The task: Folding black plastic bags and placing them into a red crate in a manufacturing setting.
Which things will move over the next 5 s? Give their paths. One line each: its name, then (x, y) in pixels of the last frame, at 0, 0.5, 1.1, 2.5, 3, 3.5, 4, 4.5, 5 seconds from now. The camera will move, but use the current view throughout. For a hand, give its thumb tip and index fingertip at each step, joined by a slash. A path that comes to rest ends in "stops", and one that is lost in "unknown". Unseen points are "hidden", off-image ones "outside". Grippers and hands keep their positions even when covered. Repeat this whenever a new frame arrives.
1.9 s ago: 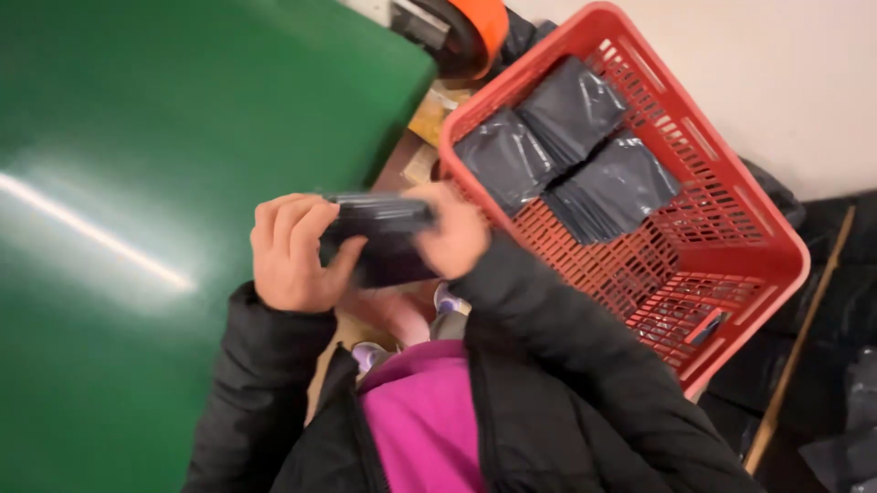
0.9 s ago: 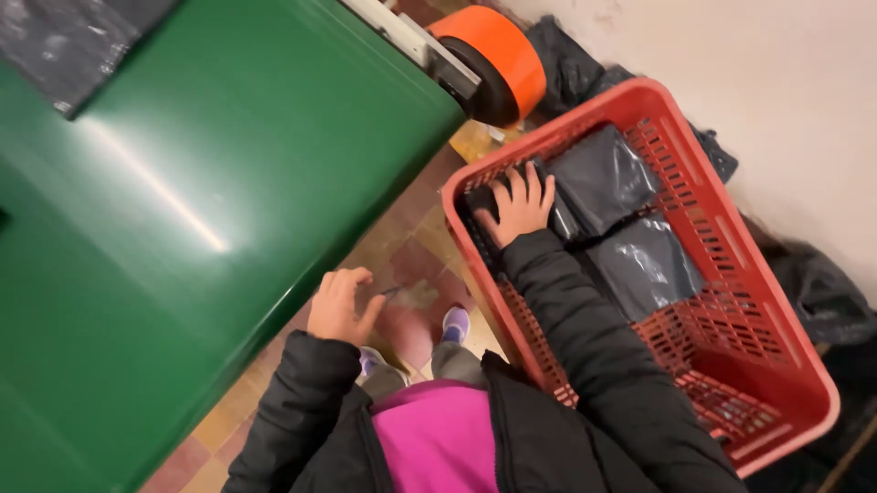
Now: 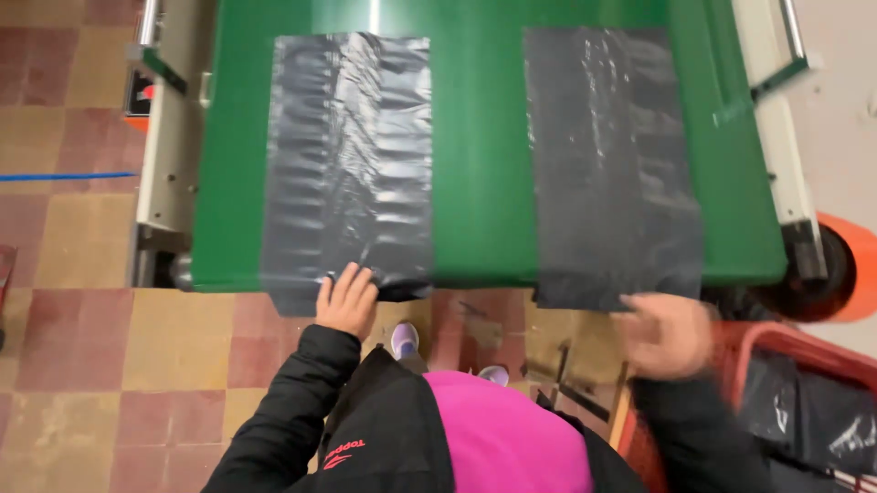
black plastic bag: (349, 171) (358, 179) (354, 191) (325, 179) (339, 166) (343, 191) (347, 244) (380, 259) (360, 244)
left hand: (368, 296)/(367, 276) (284, 289)/(281, 284) (309, 313)/(307, 322) (248, 146)/(234, 141) (332, 158)/(332, 136) (248, 161)/(266, 157) (299, 303)/(300, 299) (327, 253)/(313, 258) (488, 368)/(499, 341)
right hand: (620, 313)/(635, 298) (437, 281)/(411, 257) (427, 310)/(398, 289) (367, 110)/(377, 84) (375, 111)/(382, 99) (368, 211)/(360, 205) (319, 303)/(298, 276) (395, 274)/(387, 272) (575, 369)/(561, 387)

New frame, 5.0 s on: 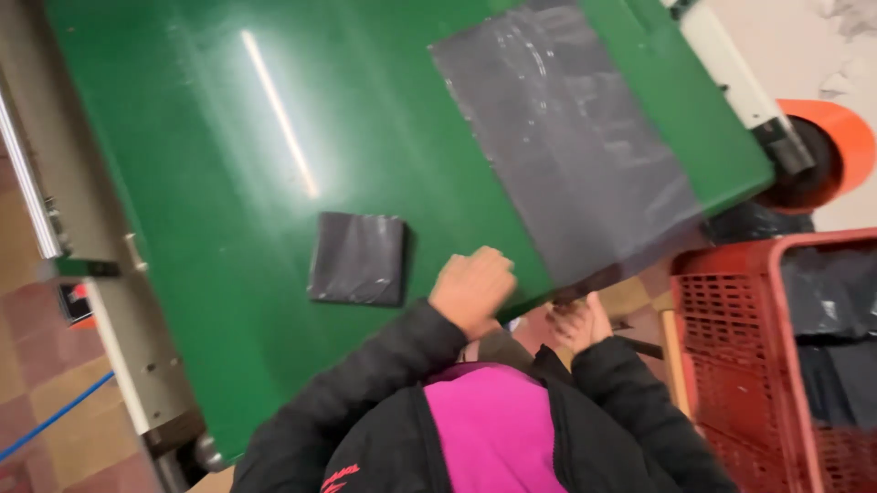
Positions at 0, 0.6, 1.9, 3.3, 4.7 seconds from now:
black plastic bag: (358, 259) (358, 259) (358, 259) (358, 259) (405, 176)
black plastic bag: (565, 144) (566, 148) (538, 90) (581, 114) (407, 160)
left hand: (501, 313)/(503, 285) (614, 256)/(624, 245) (456, 75)/(494, 78) (557, 90)/(535, 91) (386, 148)/(364, 140)
right hand: (585, 292)/(577, 313) (725, 227)/(730, 210) (599, 6)/outside (600, 133)/(596, 132) (419, 163)/(436, 107)

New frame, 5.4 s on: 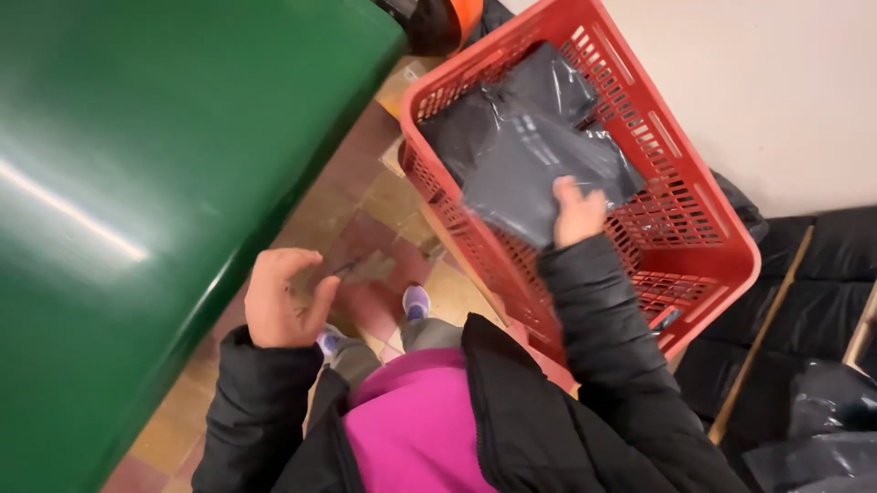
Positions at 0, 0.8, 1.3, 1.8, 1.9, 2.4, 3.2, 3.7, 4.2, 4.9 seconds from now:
black plastic bag: (532, 178) (552, 241) hidden hidden hidden hidden hidden hidden hidden hidden
black plastic bag: (532, 175) (550, 238) hidden hidden hidden hidden hidden hidden hidden hidden
black plastic bag: hidden outside (68, 460) (108, 360) (109, 359) (82, 407) (127, 379) (129, 396) (139, 393) (199, 408)
left hand: (335, 281)/(308, 260) (317, 341)/(300, 330) outside outside outside/(187, 489) outside (0, 490)/outside outside outside/(41, 431) outside
right hand: (564, 179)/(576, 190) (565, 203)/(547, 181) unknown

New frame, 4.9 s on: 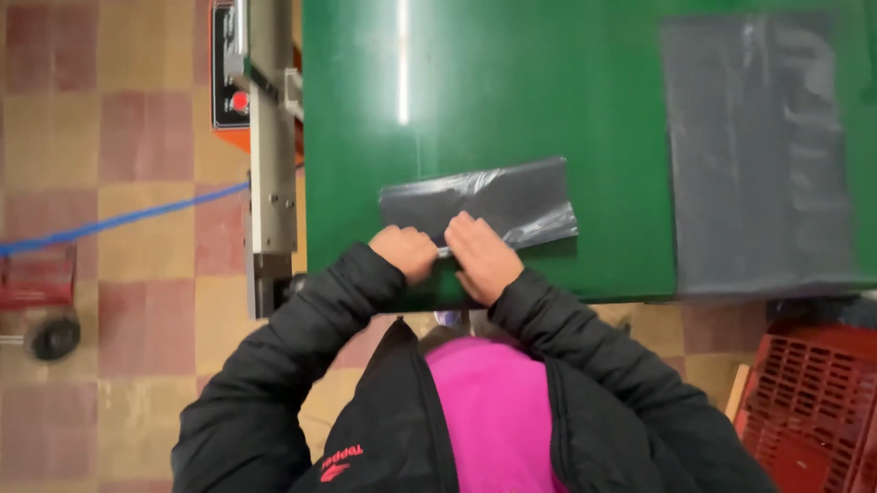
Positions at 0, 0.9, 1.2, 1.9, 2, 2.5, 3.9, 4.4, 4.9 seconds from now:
black plastic bag: (480, 208) (492, 232) (439, 126) (439, 126) (439, 126) (439, 126) (439, 126) (439, 126) (474, 120)
black plastic bag: (758, 153) (758, 153) (707, 155) (721, 43) (695, 39) (689, 46) (723, 59) (717, 77) (563, 74)
left hand: (431, 267)/(431, 257) (550, 263)/(545, 231) (683, 298)/(708, 283) (637, 14)/(636, 9) outside (614, 5)/(592, 7) (680, 95)/(663, 111) (682, 59)/(660, 52) (534, 66)/(516, 56)
right hand: (472, 268)/(458, 231) (626, 325)/(604, 312) (703, 319)/(694, 285) (824, 29)/(846, 2) outside outside (677, 149)/(665, 125) (709, 139)/(708, 132) (582, 115)/(599, 84)

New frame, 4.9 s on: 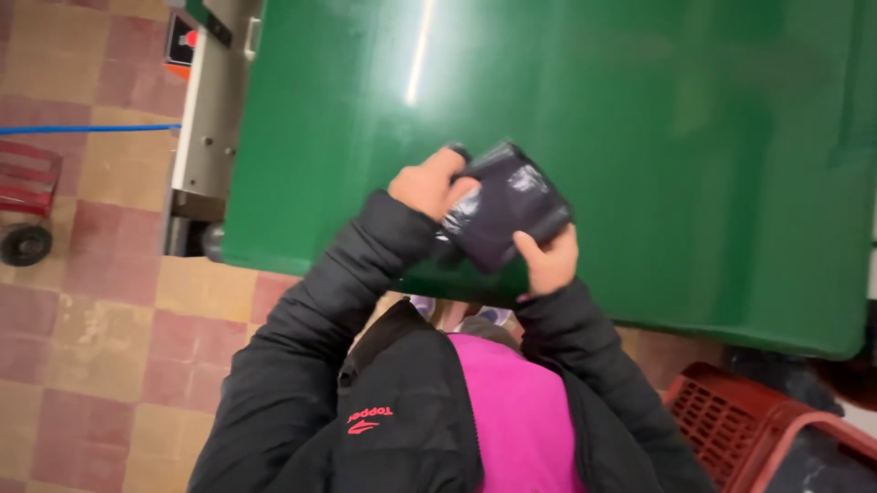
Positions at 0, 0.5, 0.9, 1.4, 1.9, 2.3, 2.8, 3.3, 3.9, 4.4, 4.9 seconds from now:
black plastic bag: (423, 207) (459, 206) (550, 249) (829, 484) (862, 485) (841, 457) hidden hidden hidden hidden hidden
black plastic bag: (504, 205) (459, 200) (606, 270) outside outside outside hidden hidden hidden hidden hidden
black plastic bag: hidden hidden hidden hidden hidden (517, 61) (456, 164) (468, 183) (469, 211) (439, 171) (424, 167)
left hand: (479, 188)/(464, 173) (445, 180)/(428, 152) (538, 243)/(557, 222) (804, 442)/(847, 441) (639, 375)/(650, 364) (551, 355)/(557, 340) (450, 313)/(439, 266) (391, 311)/(409, 280) (380, 310)/(395, 298) (374, 149)/(380, 146) (353, 128)/(335, 120)
right hand: (523, 235)/(544, 207) (469, 220)/(497, 197) (572, 275)/(645, 229) outside outside (803, 412)/(842, 409) (761, 385)/(752, 372) (511, 304)/(505, 300) (525, 344)/(513, 340) (554, 160)/(535, 176) (483, 107)/(494, 81)

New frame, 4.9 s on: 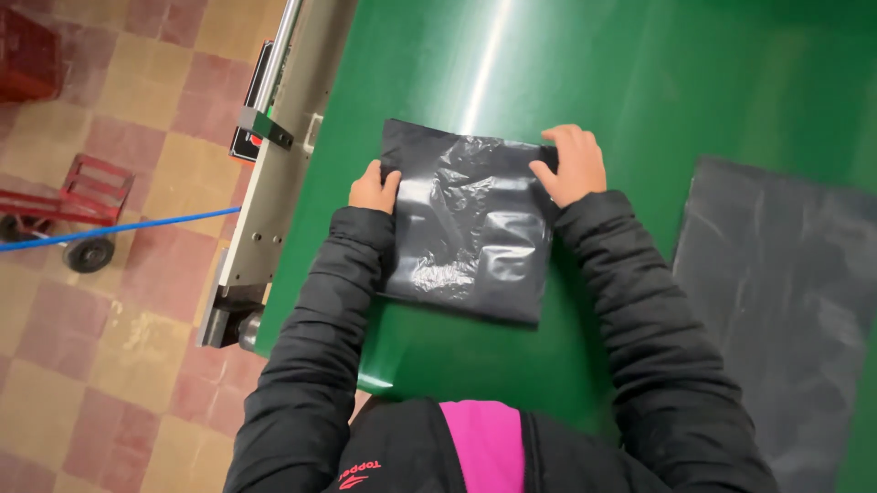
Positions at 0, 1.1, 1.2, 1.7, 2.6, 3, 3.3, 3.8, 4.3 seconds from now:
black plastic bag: (469, 222) (494, 291) (502, 303) (512, 333) (486, 326) stops
black plastic bag: (781, 322) (781, 322) (781, 322) (781, 322) (800, 343) (803, 417) (814, 358) (751, 303) (770, 281)
left hand: (397, 171)/(379, 162) (417, 267)/(396, 233) (434, 315)/(425, 273) (477, 337)/(472, 325) (697, 490)/(736, 487) outside (776, 334)/(779, 320) (700, 203)/(683, 193) (712, 249)/(719, 250)
right hand: (535, 164)/(548, 138) (541, 326)/(537, 326) (546, 334)/(540, 330) (498, 382)/(486, 365) (675, 447)/(671, 426) outside outside (872, 246)/outside (861, 229)/(869, 223)

